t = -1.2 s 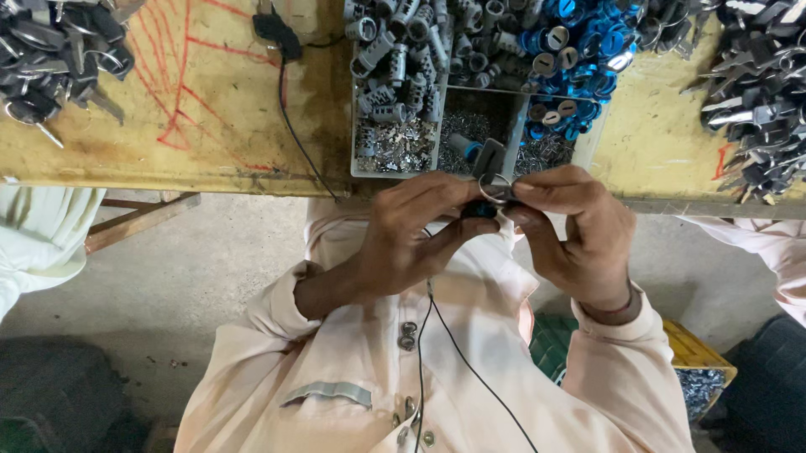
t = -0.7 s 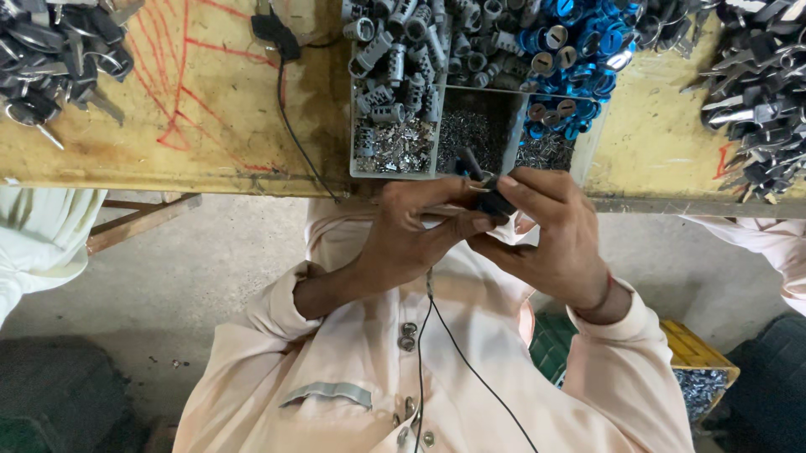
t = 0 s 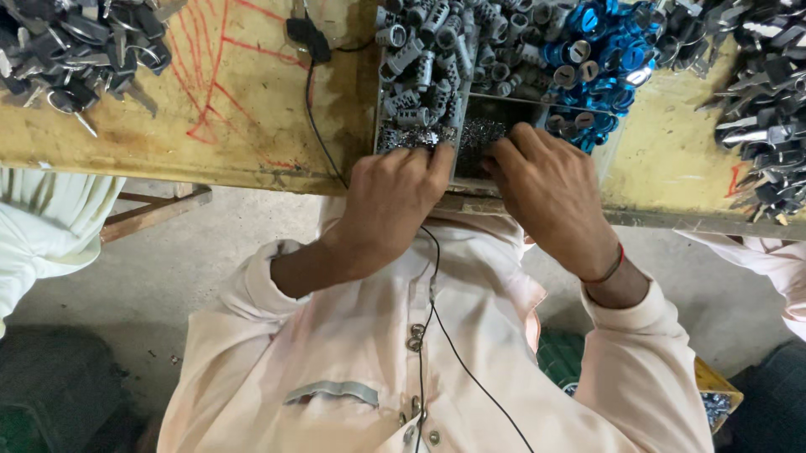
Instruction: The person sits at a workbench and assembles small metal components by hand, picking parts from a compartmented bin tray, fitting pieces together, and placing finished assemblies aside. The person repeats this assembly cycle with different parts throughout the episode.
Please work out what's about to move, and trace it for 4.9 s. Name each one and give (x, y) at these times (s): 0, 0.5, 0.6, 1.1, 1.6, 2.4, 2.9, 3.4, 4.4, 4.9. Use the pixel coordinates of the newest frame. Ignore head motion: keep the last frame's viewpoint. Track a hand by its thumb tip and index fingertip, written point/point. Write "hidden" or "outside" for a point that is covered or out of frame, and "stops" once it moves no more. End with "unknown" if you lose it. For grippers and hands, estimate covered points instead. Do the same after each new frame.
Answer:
tiny metal lock wafer: hidden hidden hidden (506, 180) (508, 178) hidden hidden (509, 194) (507, 207) (505, 206)
left hand: (428, 172)/(436, 160) (434, 171)/(436, 163) (432, 176)/(441, 157) (491, 188)/(497, 169) (496, 194)/(499, 170) (494, 202)/(497, 194) (494, 203)/(494, 194) (503, 196)/(503, 186) (496, 211)/(497, 197) (494, 212)/(495, 198)
right hand: (487, 165)/(497, 158) (496, 163)/(501, 156) (505, 160)/(506, 154) (518, 176)/(517, 175) (516, 182)/(527, 179) (560, 181)/(574, 178) (551, 179)/(556, 175) (511, 201)/(520, 191) (505, 215)/(512, 208) (503, 215)/(512, 207)

